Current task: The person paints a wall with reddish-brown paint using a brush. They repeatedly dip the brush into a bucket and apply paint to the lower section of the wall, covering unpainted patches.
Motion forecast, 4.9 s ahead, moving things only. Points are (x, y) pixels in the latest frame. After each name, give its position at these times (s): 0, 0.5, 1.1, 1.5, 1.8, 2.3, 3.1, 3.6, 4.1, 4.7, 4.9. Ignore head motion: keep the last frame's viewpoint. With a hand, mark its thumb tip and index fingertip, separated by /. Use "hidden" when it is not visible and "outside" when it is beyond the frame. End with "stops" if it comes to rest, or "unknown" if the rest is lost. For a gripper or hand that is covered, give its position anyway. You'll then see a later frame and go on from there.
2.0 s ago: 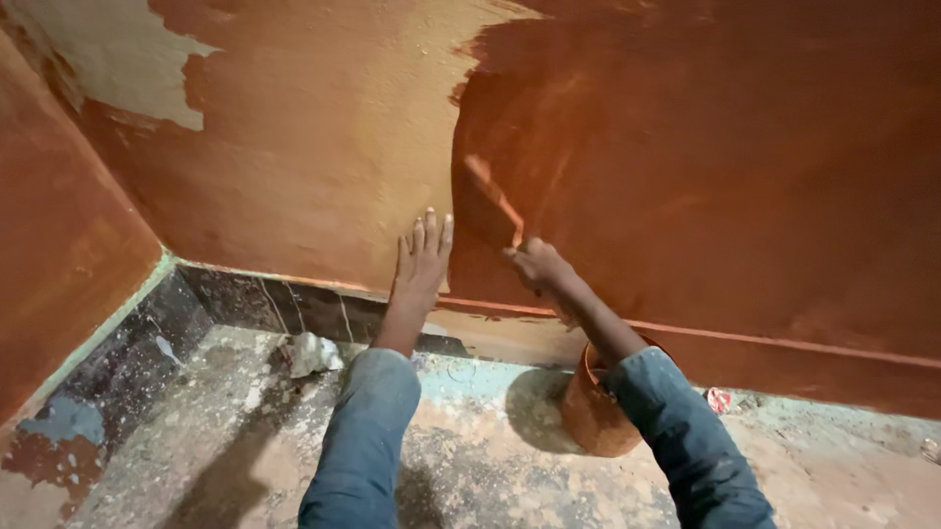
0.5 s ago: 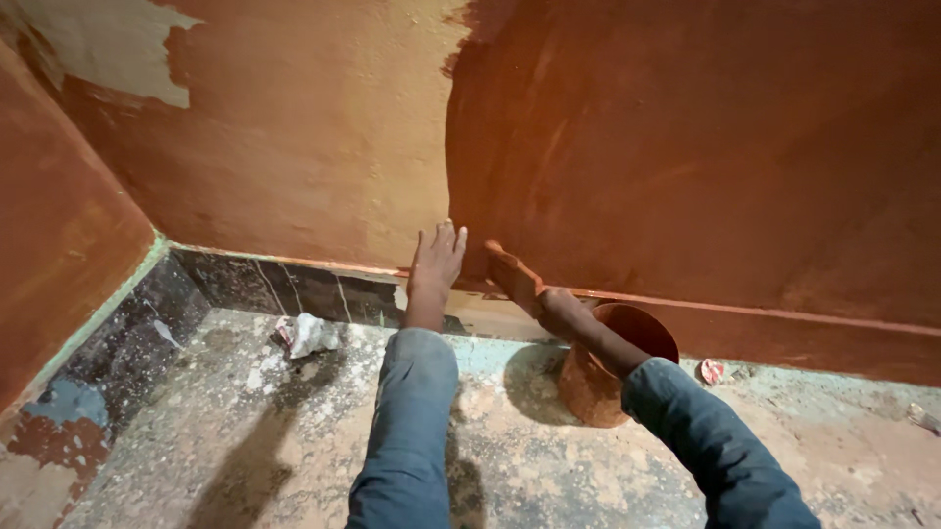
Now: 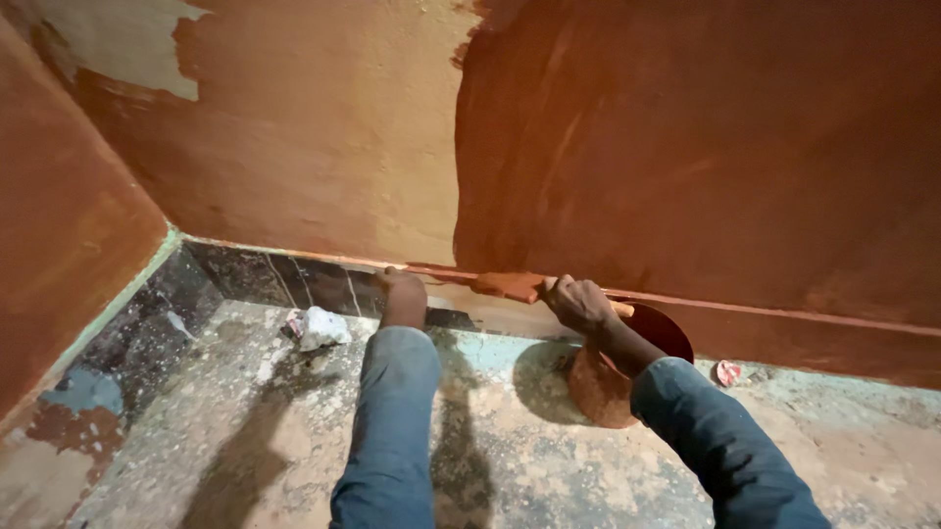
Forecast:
wide paint brush: (529, 288) (490, 279) (452, 268) (487, 264) (617, 277) (737, 337) (682, 324) (634, 329) (663, 313) (660, 262) (620, 177)
left hand: (419, 291)/(413, 280) (394, 310)/(391, 289) (402, 298)/(398, 280) (416, 300)/(410, 282) (487, 317)/(485, 295) (596, 351)/(596, 302) (590, 355)/(606, 295) (619, 349)/(630, 304) (606, 298)/(602, 296) (529, 227)/(527, 227) (457, 142)/(451, 142)
right hand: (557, 292)/(561, 287) (509, 284)/(518, 285) (474, 276)/(485, 278) (507, 276)/(514, 274) (644, 285)/(650, 284) (757, 334)/(779, 355) (675, 316)/(702, 315) (639, 310)/(653, 305) (683, 305)/(684, 295) (689, 282)/(675, 286) (648, 214)/(635, 210)

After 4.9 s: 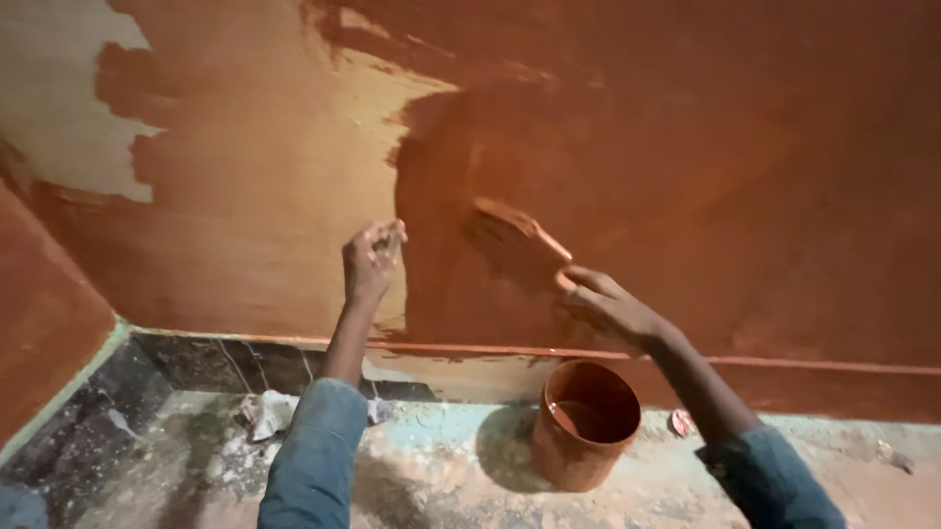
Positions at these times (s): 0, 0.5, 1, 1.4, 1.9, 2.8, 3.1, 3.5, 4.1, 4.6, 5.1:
wide paint brush: (544, 253) (424, 120) (562, 111) (455, 121) (597, 114) (488, 129) (414, 110) (397, 212) (404, 334) (436, 128) (395, 229)
left hand: (402, 226)/(399, 224) (375, 160)/(364, 143) (384, 167)/(377, 150) (353, 178)/(353, 168) (402, 181)/(402, 166) (359, 187)/(356, 173) (325, 192)/(313, 175) (307, 197)/(295, 185) (306, 216)/(289, 205) (308, 221)/(291, 208) (291, 228)/(277, 221)
right hand: (570, 285)/(562, 280) (427, 156)/(425, 168) (514, 152)/(550, 133) (457, 189)/(470, 145) (565, 163)/(578, 140) (478, 198)/(510, 136) (422, 185)/(431, 116) (395, 259)/(406, 222) (410, 341)/(414, 310) (440, 157)/(436, 157) (398, 261)/(401, 275)

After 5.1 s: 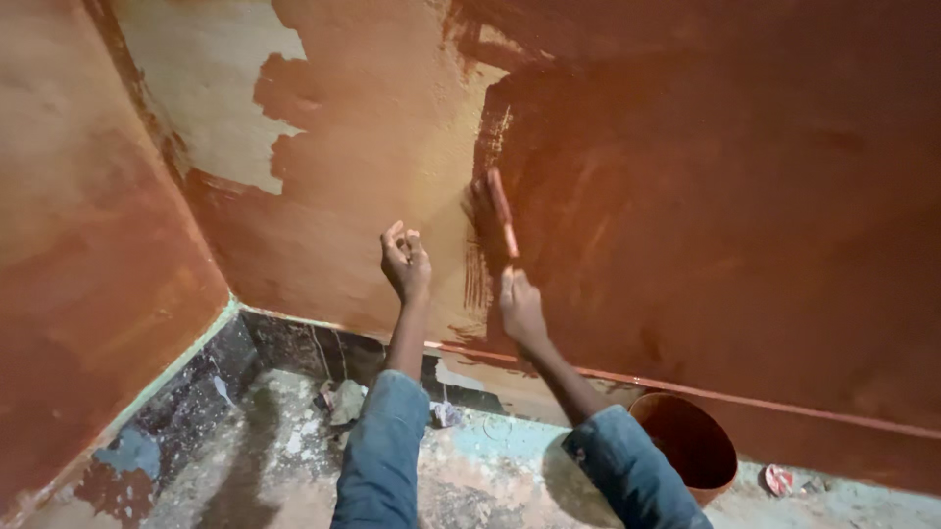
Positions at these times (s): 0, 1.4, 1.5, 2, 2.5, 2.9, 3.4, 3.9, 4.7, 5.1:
wide paint brush: (506, 242) (662, 195) (685, 204) (813, 442) (722, 442) (666, 427) (720, 424) (582, 328) (504, 364) (508, 378)
left hand: (409, 232)/(398, 224) (523, 299)/(510, 289) (566, 353)/(557, 317) (628, 488)/(633, 426) (661, 471)/(657, 409) (646, 472)/(633, 404) (618, 462)/(604, 375) (449, 331)/(454, 333) (440, 378)/(444, 368) (433, 375)/(440, 353)
right hand: (506, 274)/(506, 288) (686, 207)/(656, 239) (706, 222)/(683, 250) (820, 438)/(847, 441) (731, 445)/(724, 431) (683, 469)/(663, 447) (736, 449)/(757, 465) (597, 361)/(582, 390) (509, 369)/(509, 393) (497, 368)/(503, 397)

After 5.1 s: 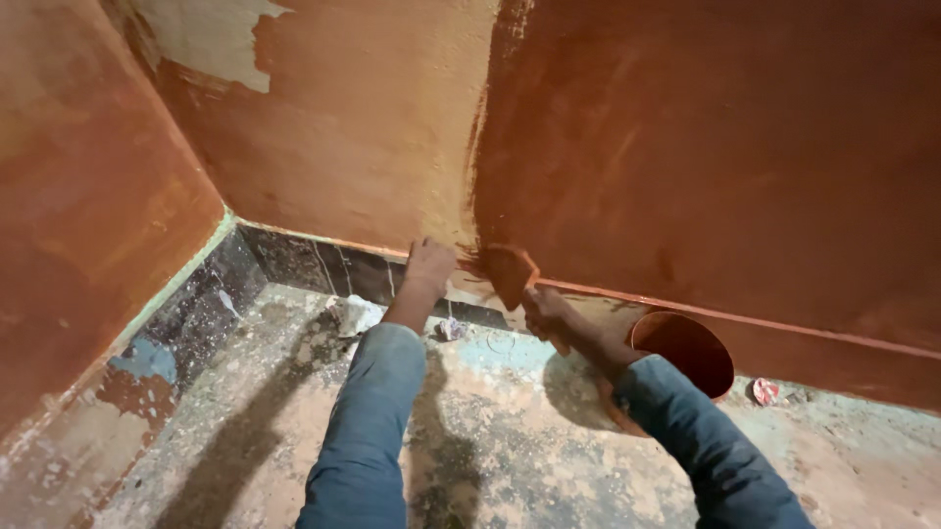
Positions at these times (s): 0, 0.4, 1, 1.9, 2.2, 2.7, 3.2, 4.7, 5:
wide paint brush: (518, 282) (555, 181) (534, 220) (590, 252) (729, 291) (764, 333) (703, 347) (725, 331) (713, 334)
left hand: (439, 283)/(445, 261) (460, 272)/(458, 214) (460, 277)/(461, 209) (482, 310)/(484, 287) (574, 340)/(573, 315) (656, 382)/(651, 305) (653, 368)/(652, 325) (639, 304)/(642, 302) (576, 210)/(573, 207)
right hand: (506, 273)/(512, 301) (568, 205)/(552, 241) (541, 235)/(551, 274) (604, 268)/(619, 292) (754, 309)/(752, 320) (807, 356)/(812, 365) (711, 347)/(729, 347) (770, 342)/(796, 356) (750, 343)/(751, 357)

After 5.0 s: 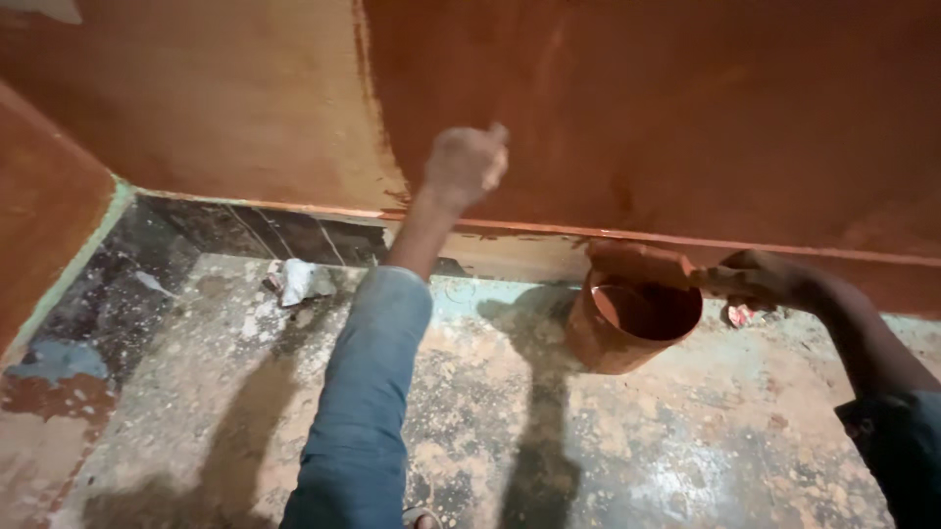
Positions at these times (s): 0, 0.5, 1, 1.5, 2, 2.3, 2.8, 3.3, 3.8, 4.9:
wide paint brush: (668, 272) (478, 231) (437, 211) (433, 84) (455, 243) (452, 243) outside outside (437, 127) (734, 11)
left hand: (502, 149)/(497, 145) (351, 185)/(335, 173) (372, 221)/(349, 156) (363, 223)/(339, 151) (368, 226)/(342, 153) (369, 233)/(343, 151) (347, 113)/(251, 14) (395, 67)/outside (323, 29)/(310, 9) (438, 20)/(446, 2)
right hand: (705, 278)/(708, 292) (520, 239)/(516, 255) (458, 217)/(469, 249) (453, 126)/(451, 140) (465, 258)/(473, 282) (451, 237)/(458, 259) outside/(435, 37) outside (454, 143)/(459, 175) (658, 36)/(657, 50)

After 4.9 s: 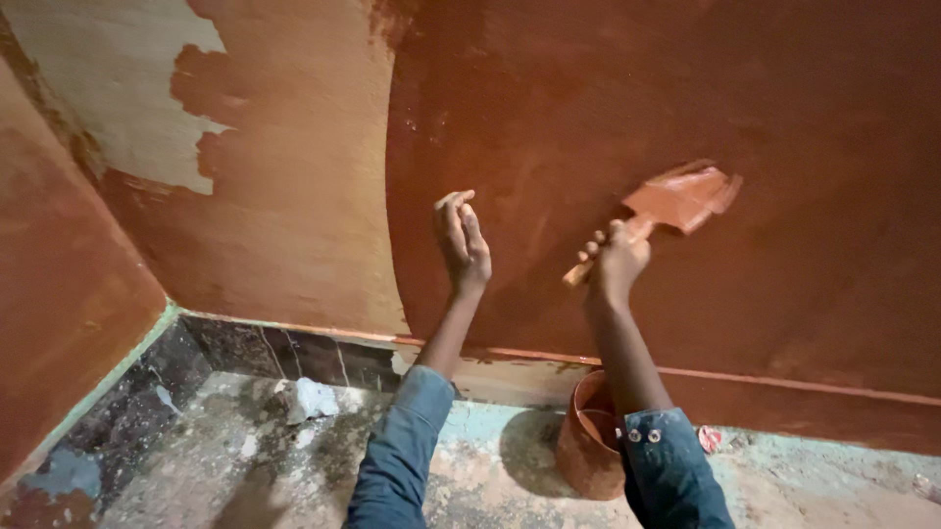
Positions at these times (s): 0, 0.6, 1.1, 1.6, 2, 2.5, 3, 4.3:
wide paint brush: (665, 210) (532, 282) (656, 190) (679, 195) (598, 256) (585, 262) (661, 213) (583, 242)
left hand: (464, 208)/(469, 194) (467, 211)/(444, 192) (525, 219)/(513, 198) (526, 226)/(512, 204) (530, 230)/(519, 207) (531, 230)/(520, 209) (528, 235)/(520, 219) (431, 268)/(430, 243)
right hand: (616, 221)/(616, 229) (551, 325)/(561, 331) (652, 249)/(668, 260) (672, 234)/(707, 234) (593, 284)/(614, 295) (588, 287)/(605, 313) (650, 244)/(653, 264) (570, 280)/(584, 286)

